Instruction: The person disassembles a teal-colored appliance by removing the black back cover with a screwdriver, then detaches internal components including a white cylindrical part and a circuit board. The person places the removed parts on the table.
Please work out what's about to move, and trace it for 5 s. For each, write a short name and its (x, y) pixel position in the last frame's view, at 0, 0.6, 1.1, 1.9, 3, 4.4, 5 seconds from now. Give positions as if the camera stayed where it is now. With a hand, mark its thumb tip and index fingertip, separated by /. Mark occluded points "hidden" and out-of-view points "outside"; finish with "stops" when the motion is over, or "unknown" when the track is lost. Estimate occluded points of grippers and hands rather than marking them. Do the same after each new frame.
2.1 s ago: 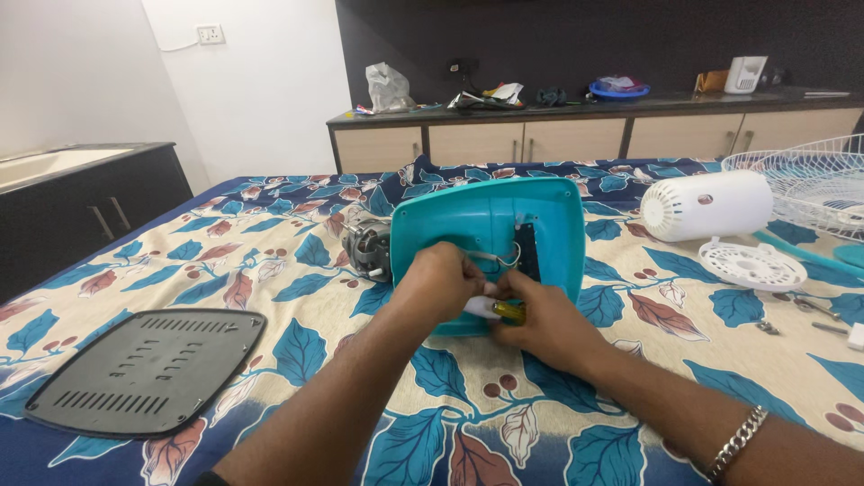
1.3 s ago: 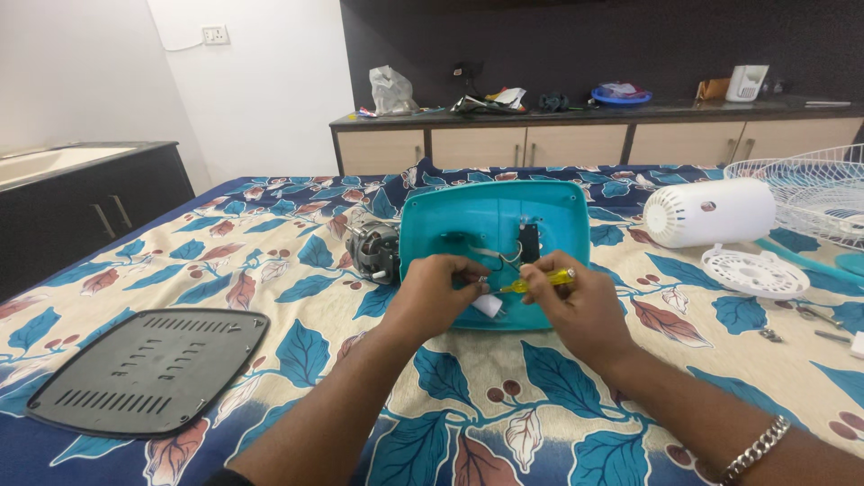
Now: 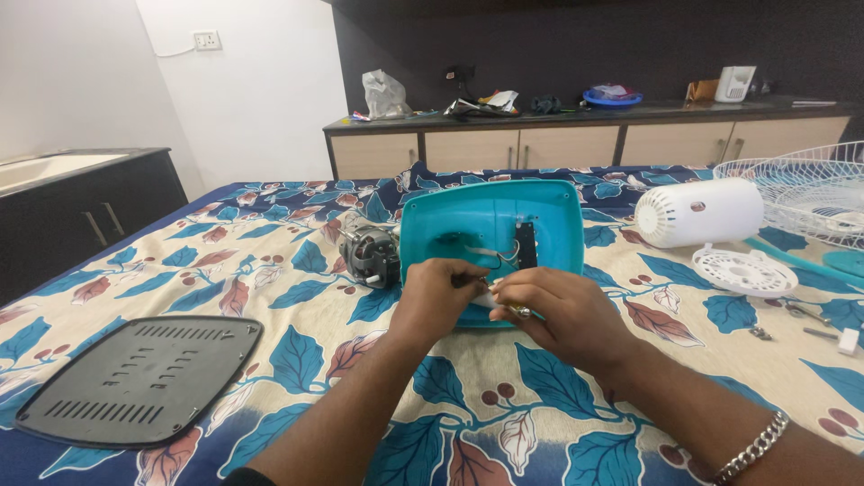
yellow-handled screwdriver: (510, 302) (507, 297) (507, 298) hidden hidden (540, 286) (552, 276)
left hand: (482, 285)/(484, 269) (483, 285)/(484, 269) (482, 285)/(482, 269) (484, 284)/(482, 269) (478, 288)/(481, 268) (499, 284)/(498, 271) (494, 323)/(470, 281)
right hand: (495, 320)/(504, 300) (496, 311)/(509, 296) (495, 314)/(506, 300) (505, 319)/(494, 302) (509, 330)/(484, 317) (507, 282)/(499, 285) (521, 273)/(512, 279)

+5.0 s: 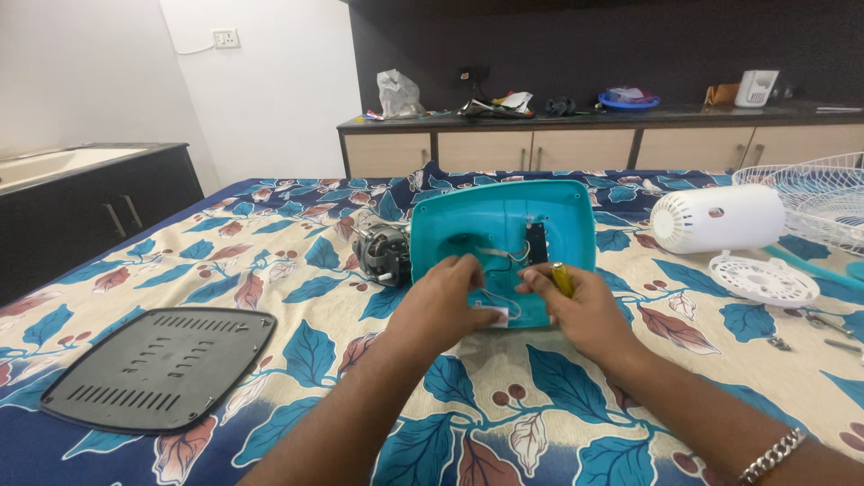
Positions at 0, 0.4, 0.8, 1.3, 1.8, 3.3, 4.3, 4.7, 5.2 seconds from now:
yellow-handled screwdriver: (562, 281) (558, 284) (564, 279) (566, 282) (498, 277) (499, 318) (623, 314) stops
white cylindrical capacitor with wires: (495, 316) (488, 318) (495, 283) (497, 342) (490, 342) (490, 342) (491, 312) (523, 311) (527, 349)
small metal screw: hidden hidden hidden hidden (445, 281) hidden (198, 409) stops
left hand: (502, 327)/(479, 285) (484, 329)/(481, 301) (503, 300)/(501, 262) (487, 357)/(473, 313) (455, 290)/(460, 269) (213, 361)/(220, 340) (498, 328)/(475, 306) (529, 330)/(499, 297) (498, 296)/(496, 266)
right hand: (531, 277)/(522, 283) (531, 278)/(524, 282) (536, 275)/(530, 278) (533, 277)/(526, 273) (470, 277)/(471, 280) (471, 283)/(466, 292) (589, 242)/(603, 239) (510, 271)/(495, 263) (503, 291)/(507, 286)

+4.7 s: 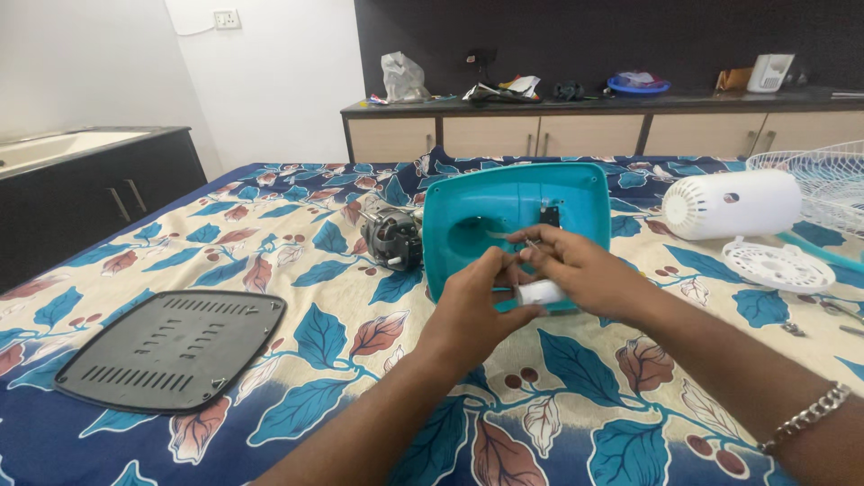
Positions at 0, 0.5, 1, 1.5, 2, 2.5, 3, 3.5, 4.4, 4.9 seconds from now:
white cylindrical capacitor with wires: (539, 293) (542, 331) (539, 328) (541, 315) (538, 318) (540, 326) (513, 329) (559, 337) (568, 342) (575, 341)
left hand: (545, 312)/(515, 279) (514, 278)/(512, 248) (491, 271)/(489, 264) (504, 283)/(494, 263) (504, 287)/(498, 262) (497, 279)/(500, 279) (470, 262)/(474, 260) (484, 276)/(487, 267) (502, 280)/(499, 273) (485, 266)/(503, 281)
right hand: (525, 253)/(510, 245) (518, 274)/(522, 269) (510, 265)/(494, 258) (520, 265)/(511, 255) (524, 267)/(509, 243) (511, 283)/(502, 245) (510, 302)/(501, 309) (517, 264)/(501, 282) (526, 273)/(520, 295) (525, 278)/(520, 273)

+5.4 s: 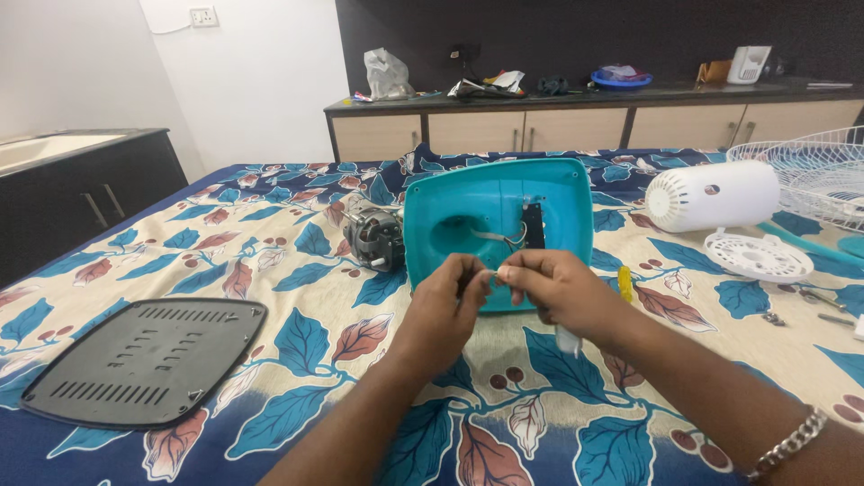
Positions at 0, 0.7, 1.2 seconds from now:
left hand: (486, 278)/(482, 278) (477, 275)/(488, 295) (484, 284)/(482, 280)

